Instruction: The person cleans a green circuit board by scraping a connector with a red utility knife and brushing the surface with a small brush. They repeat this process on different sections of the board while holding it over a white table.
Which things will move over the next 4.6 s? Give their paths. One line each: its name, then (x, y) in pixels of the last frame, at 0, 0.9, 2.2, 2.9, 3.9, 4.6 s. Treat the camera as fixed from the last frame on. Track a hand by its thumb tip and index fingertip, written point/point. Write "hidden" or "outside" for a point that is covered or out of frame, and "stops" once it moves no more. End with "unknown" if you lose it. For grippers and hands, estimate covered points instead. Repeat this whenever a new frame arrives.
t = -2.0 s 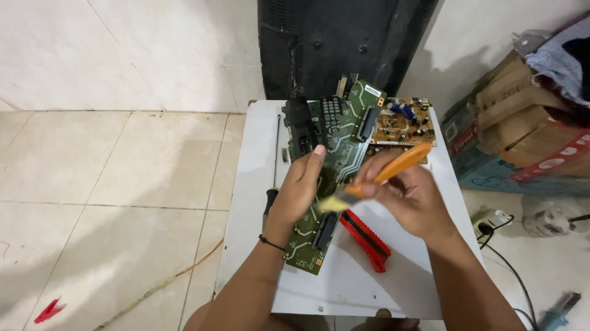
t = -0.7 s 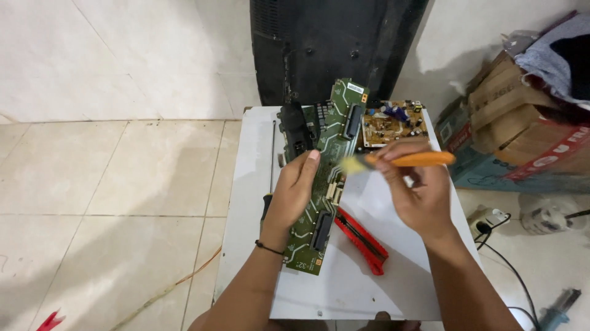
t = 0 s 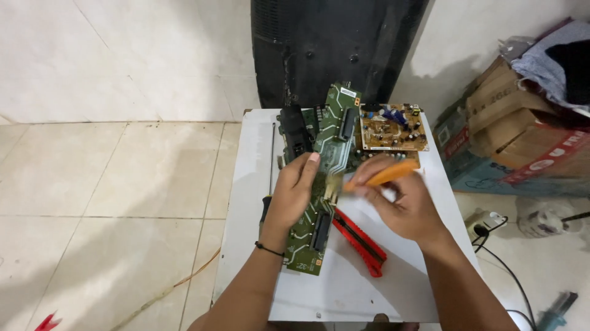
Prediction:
long green circuit board: (324, 177) (325, 176) (318, 173) (318, 167) (307, 148) (324, 117)
orange-handled brush: (371, 178) (388, 159) (398, 157) (377, 203) (401, 225) (401, 225)
red utility knife: (360, 242) (360, 242) (360, 242) (360, 242) (370, 190) (371, 182)
left hand: (308, 155)/(326, 159) (318, 156)/(318, 156) (309, 155)/(308, 174) (303, 154)/(309, 147) (301, 152)/(291, 130) (339, 164)/(303, 129)
right hand: (357, 185)/(358, 179) (376, 159)/(386, 149) (396, 152)/(398, 129) (358, 180)/(359, 172) (361, 170)/(347, 156) (344, 180)/(351, 164)

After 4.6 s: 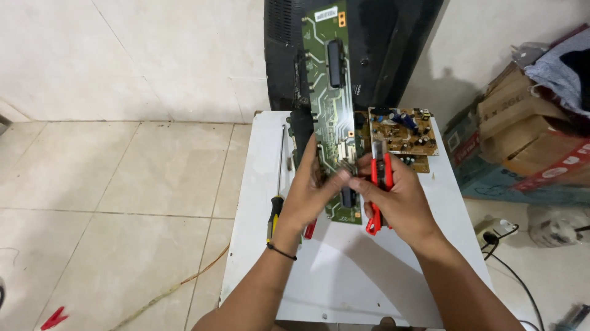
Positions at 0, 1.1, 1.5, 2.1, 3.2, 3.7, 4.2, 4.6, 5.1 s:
long green circuit board: (334, 121) (329, 114) (315, 112) (320, 114) (329, 119) (328, 121) (335, 124) (330, 126) (331, 129)
red utility knife: (380, 186) (385, 183) (370, 196) (371, 214) (371, 216) (368, 214) (374, 208) (374, 192) (362, 195)
left hand: (348, 168)/(312, 132) (351, 180)/(310, 126) (322, 155)/(295, 129) (324, 157)/(296, 126) (329, 159)/(304, 129) (329, 159)/(304, 130) (335, 160)/(311, 130) (324, 154)/(309, 129) (320, 157)/(309, 134)
right hand: (353, 184)/(360, 168) (380, 165)/(367, 145) (360, 184)/(345, 164) (354, 195)/(340, 177) (354, 198)/(340, 181) (353, 194)/(340, 175) (357, 201)/(344, 178) (357, 194)/(350, 175) (352, 194)/(339, 178)

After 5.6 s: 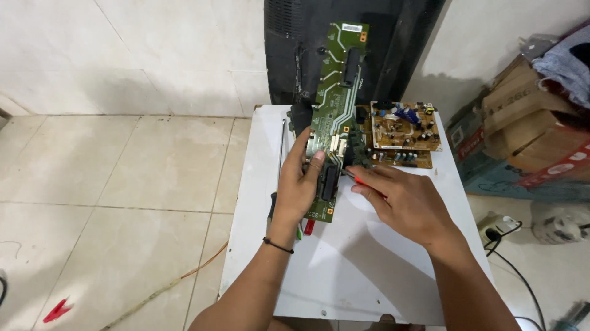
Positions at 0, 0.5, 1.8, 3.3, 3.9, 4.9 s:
red utility knife: (367, 186) (370, 189) (375, 188) (378, 190) (374, 193) (368, 197)
left hand: (319, 149)/(309, 125) (322, 152)/(311, 127) (322, 150)/(313, 126) (336, 153)/(320, 135) (330, 150)/(320, 134) (321, 148)/(311, 134)
right hand: (357, 185)/(346, 167) (357, 189)/(345, 170) (363, 188)/(353, 167) (361, 186)/(345, 169) (354, 187)/(341, 171) (351, 191)/(334, 178)

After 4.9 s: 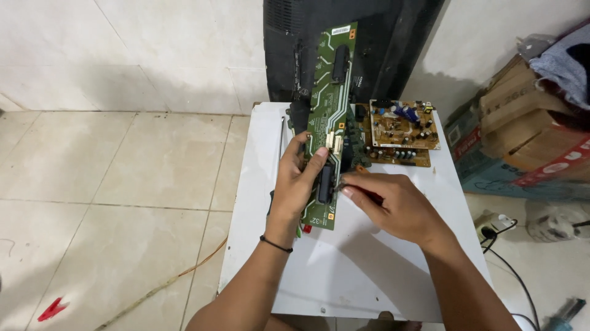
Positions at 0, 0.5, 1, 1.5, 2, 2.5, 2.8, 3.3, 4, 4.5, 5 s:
left hand: (322, 146)/(311, 132) (334, 149)/(319, 133) (326, 146)/(314, 129) (327, 148)/(316, 130) (327, 148)/(314, 129) (324, 148)/(312, 130) (326, 145)/(314, 128) (322, 147)/(309, 131) (325, 145)/(310, 127) stops
right hand: (352, 190)/(335, 177) (358, 190)/(342, 176) (351, 191)/(336, 177) (351, 196)/(334, 184) (351, 193)/(332, 181) (352, 191)/(335, 179) (351, 203)/(331, 192) (351, 198)/(333, 187) (352, 190)/(336, 175) (350, 199)/(334, 186) (349, 201)/(334, 187)

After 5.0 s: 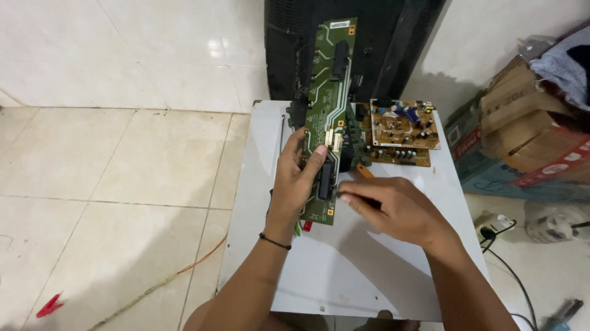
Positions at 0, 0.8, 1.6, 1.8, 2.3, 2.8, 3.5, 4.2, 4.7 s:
long green circuit board: (329, 121) (330, 122) (330, 121) (333, 120) (313, 113) (318, 116) (317, 119) (322, 124) (325, 128)
orange-handled brush: (365, 172) (365, 172) (365, 172) (365, 172) (365, 172) (389, 199) (414, 148) (382, 169) (369, 176)
red utility knife: (369, 201) (368, 204) (374, 198) (375, 197) (369, 214) (372, 233) stops
left hand: (328, 142)/(309, 123) (327, 144)/(308, 126) (332, 143)/(313, 122) (331, 148)/(311, 128) (316, 139)/(292, 123) (319, 141)/(295, 124) (314, 144)/(303, 126) (311, 143)/(303, 128) (311, 145)/(307, 131)
right hand: (349, 200)/(335, 186) (346, 204)/(332, 193) (344, 195)/(347, 187) (343, 194)/(347, 187) (353, 191)/(357, 179) (357, 185)/(364, 180) (406, 147)/(415, 143) (366, 173)/(365, 169) (362, 186)/(357, 183)

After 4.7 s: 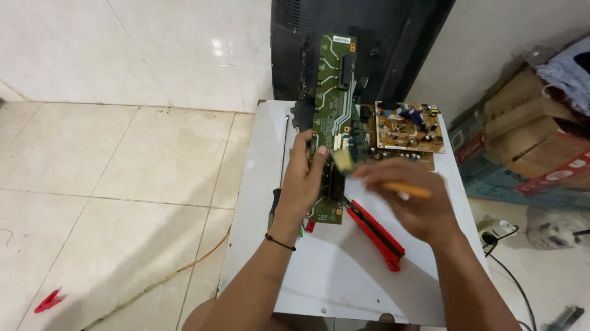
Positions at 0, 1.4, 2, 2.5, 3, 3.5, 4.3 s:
orange-handled brush: (380, 177) (396, 176) (381, 182) (385, 183) (432, 157) (387, 189) (424, 154)
right hand: (368, 187)/(364, 184) (386, 166)/(386, 161) (371, 179)/(368, 167) (375, 177)/(374, 168) (419, 148)/(420, 143) (375, 184)/(373, 177) (417, 147)/(415, 141)

